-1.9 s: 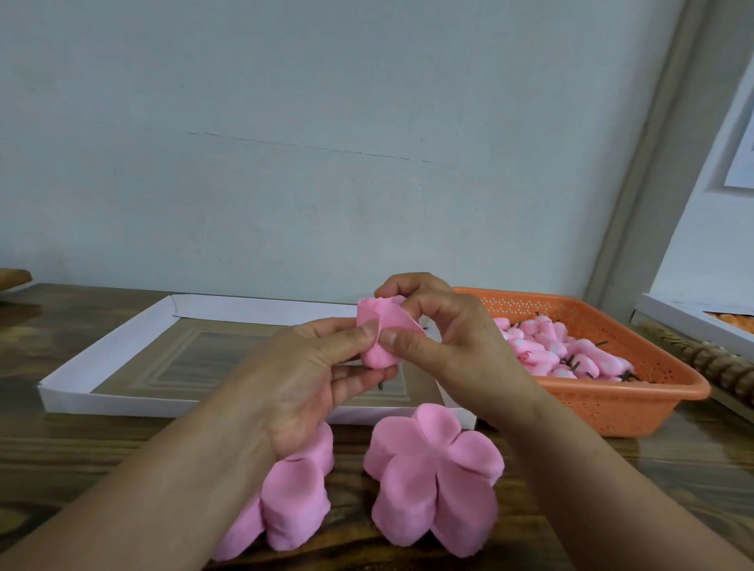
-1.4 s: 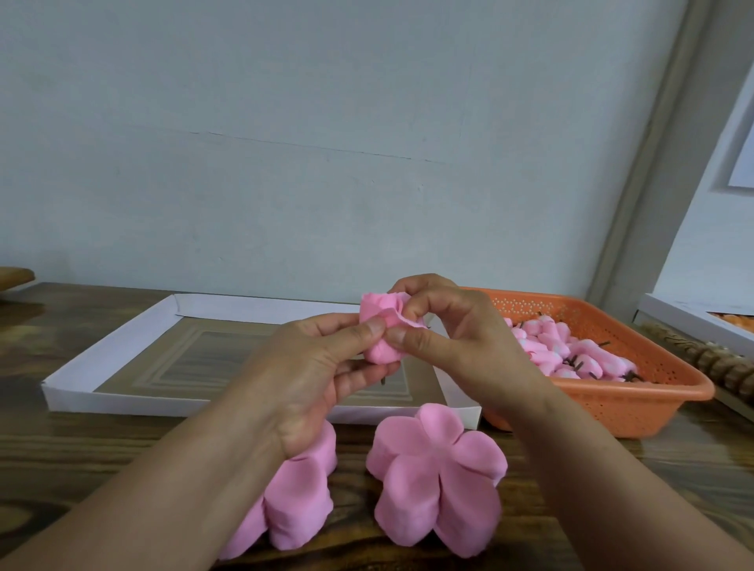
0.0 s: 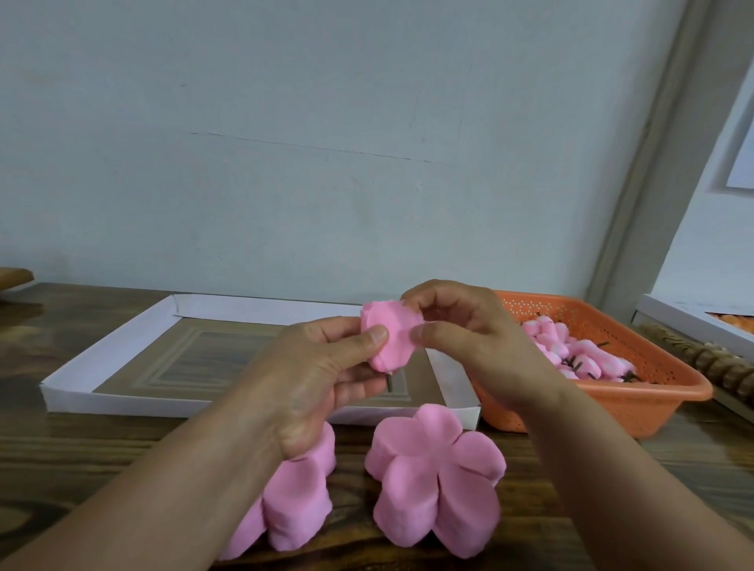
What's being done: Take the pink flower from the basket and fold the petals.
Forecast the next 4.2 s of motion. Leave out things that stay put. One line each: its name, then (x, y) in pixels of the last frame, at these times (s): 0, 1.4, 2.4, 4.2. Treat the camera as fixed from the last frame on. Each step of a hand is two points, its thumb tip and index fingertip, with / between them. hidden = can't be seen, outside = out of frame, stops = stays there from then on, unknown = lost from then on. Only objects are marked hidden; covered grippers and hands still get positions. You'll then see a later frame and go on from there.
folded pink flower: (389, 334) (386, 334) (381, 338) (357, 367)
left hand: (386, 335)/(398, 328) (391, 341)/(403, 325) (388, 345)/(393, 329) (381, 317)/(398, 380)
right hand: (410, 334)/(406, 328) (407, 328)/(398, 316) (403, 319)/(397, 326) (395, 309)/(393, 317)

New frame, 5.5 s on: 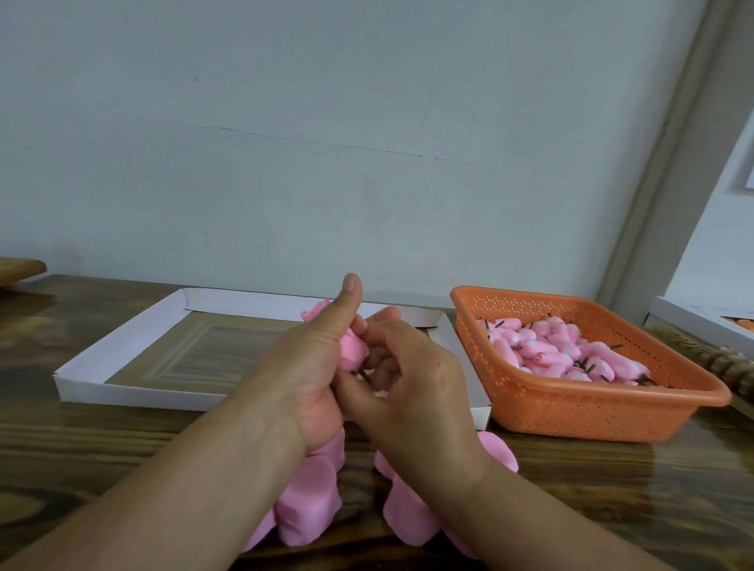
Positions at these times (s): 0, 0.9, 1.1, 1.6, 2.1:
folded pink flower: (346, 345) (347, 330) (342, 324) (290, 297) hidden
left hand: (364, 279)/(363, 331) (378, 288)/(400, 337) (390, 274)/(385, 341) (300, 242)/(308, 277) (171, 307)/(162, 326)
right hand: (335, 363)/(346, 347) (332, 355)/(347, 377) (342, 347)/(337, 369) (389, 310)/(388, 321) (433, 294)/(433, 298)

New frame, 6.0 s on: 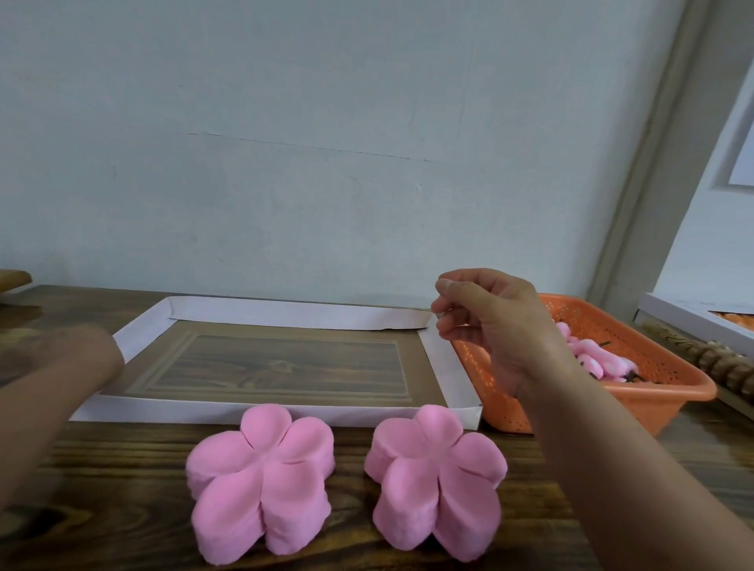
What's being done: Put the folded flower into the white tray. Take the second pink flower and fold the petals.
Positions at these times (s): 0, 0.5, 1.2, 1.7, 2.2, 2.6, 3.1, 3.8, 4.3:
pink five-petal sheet: hidden hidden hidden (267, 463) (267, 462) (266, 464) (265, 463) (302, 417) (319, 381)
pink bud with stem: hidden hidden hidden hidden hidden hidden hidden (555, 322) (405, 304)
right hand: (436, 282)/(433, 282) (435, 282)/(434, 281) (474, 289)/(474, 290) (535, 367)/(555, 369) (571, 364)/(575, 367) (557, 364)/(563, 373) (555, 376)/(556, 382) (553, 330)/(550, 327) (389, 328)/(393, 308)

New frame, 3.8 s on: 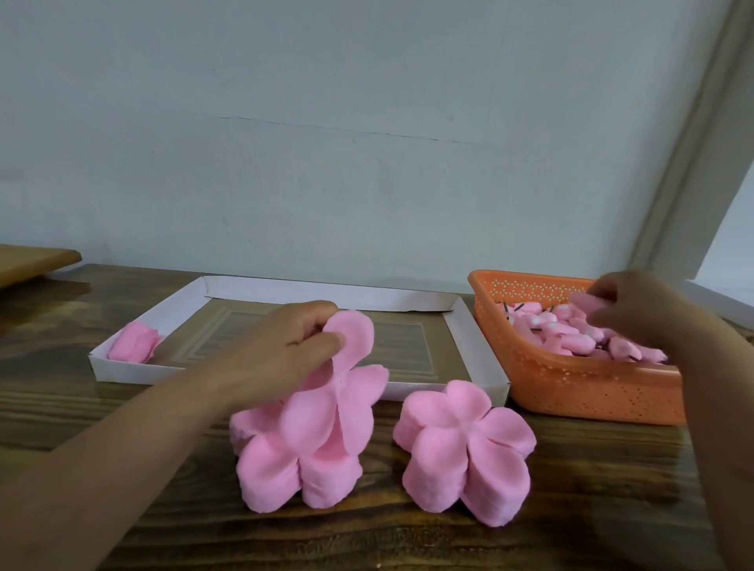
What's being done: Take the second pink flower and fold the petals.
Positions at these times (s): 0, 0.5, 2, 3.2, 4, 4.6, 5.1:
pink five-petal sheet: (336, 383) (352, 351) (359, 346) (357, 354) (360, 354) (363, 367) (371, 390)
pink bud with stem: (588, 304) (438, 275) (420, 290) (389, 320) (387, 327) (378, 343) (385, 356)
left hand: (340, 331)/(323, 349) (341, 317)/(345, 328) (344, 312)/(353, 323) (341, 316)/(358, 332) (341, 319)/(365, 330) (354, 320)/(367, 335) (375, 374)/(389, 384)
right hand: (586, 312)/(582, 309) (421, 299)/(427, 279) (406, 311)/(406, 303) (379, 336)/(374, 326) (378, 344)/(373, 337) (372, 357)/(370, 336) (375, 370)/(377, 337)

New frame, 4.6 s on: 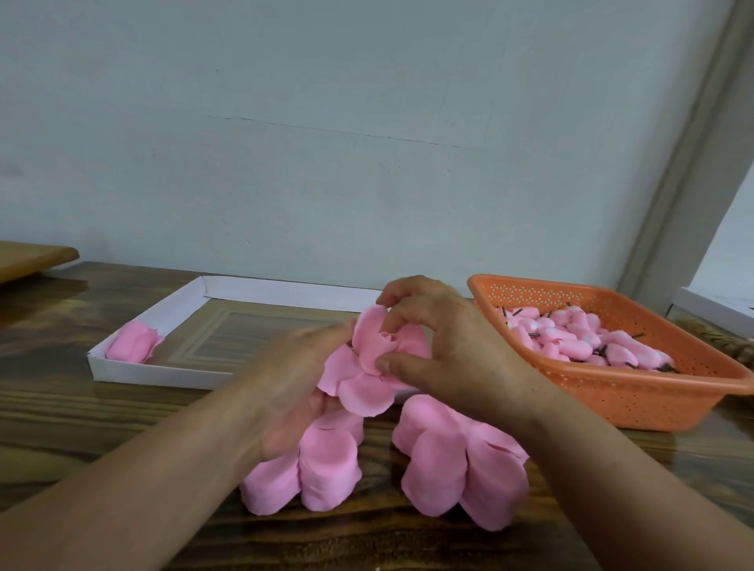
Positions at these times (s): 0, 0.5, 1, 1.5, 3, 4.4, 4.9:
pink five-petal sheet: (364, 371) (372, 394) (374, 398) (373, 404) (383, 418) (382, 411) (386, 407)
pink bud with stem: (379, 347) (386, 360) (387, 356) (387, 372) (388, 385) (393, 378) (393, 375)
left hand: (356, 324)/(369, 339) (377, 379)/(391, 389) (382, 361)/(403, 380) (392, 383)/(404, 388) (376, 345)/(398, 391) (395, 391)/(416, 388) (395, 394)/(411, 387)
right hand: (373, 361)/(372, 340) (376, 374)/(379, 342) (376, 367)/(387, 342) (377, 363)/(386, 361) (383, 377)/(378, 372) (414, 371)/(388, 363) (405, 380)/(388, 374)

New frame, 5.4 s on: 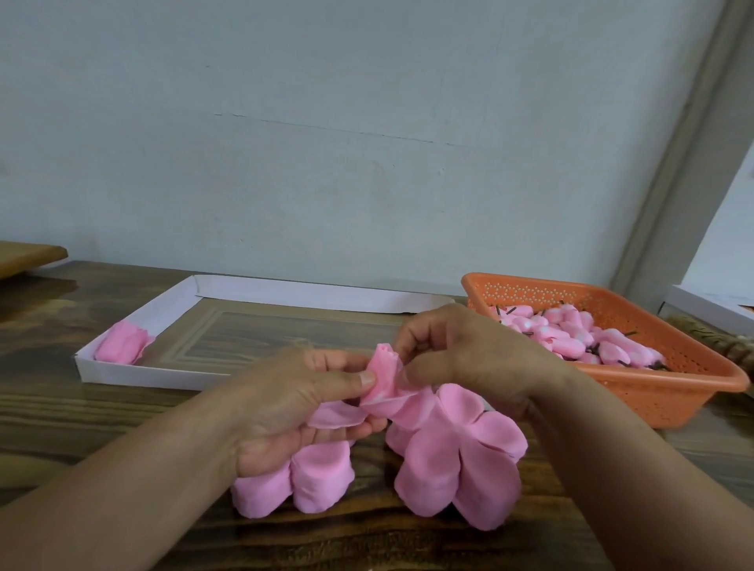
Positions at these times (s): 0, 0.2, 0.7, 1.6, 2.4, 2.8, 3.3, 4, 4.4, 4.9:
pink five-petal sheet: (378, 404) (376, 407) (376, 402) (378, 409) (379, 411) (380, 383) (376, 393) (385, 370) (387, 373) (387, 389)
pink bud with stem: (383, 372) (379, 372) (378, 367) (379, 373) (378, 379) (387, 366) (380, 375) (385, 347) (385, 352) (385, 373)
left hand: (381, 390)/(399, 384) (380, 389)/(402, 384) (377, 386)/(395, 380) (376, 405)/(396, 399) (383, 411)/(383, 383) (351, 368)/(369, 375) (370, 347)/(384, 375) (358, 359)/(371, 360) (360, 361)/(381, 353) (372, 361)/(397, 375)
right hand: (401, 384)/(396, 378) (387, 402)/(399, 390) (406, 390)/(393, 382) (379, 384)/(377, 372) (377, 371)/(381, 375) (391, 356)/(396, 360) (377, 363)/(380, 375) (386, 337)/(393, 349) (381, 339)/(384, 352) (376, 358)/(378, 366)

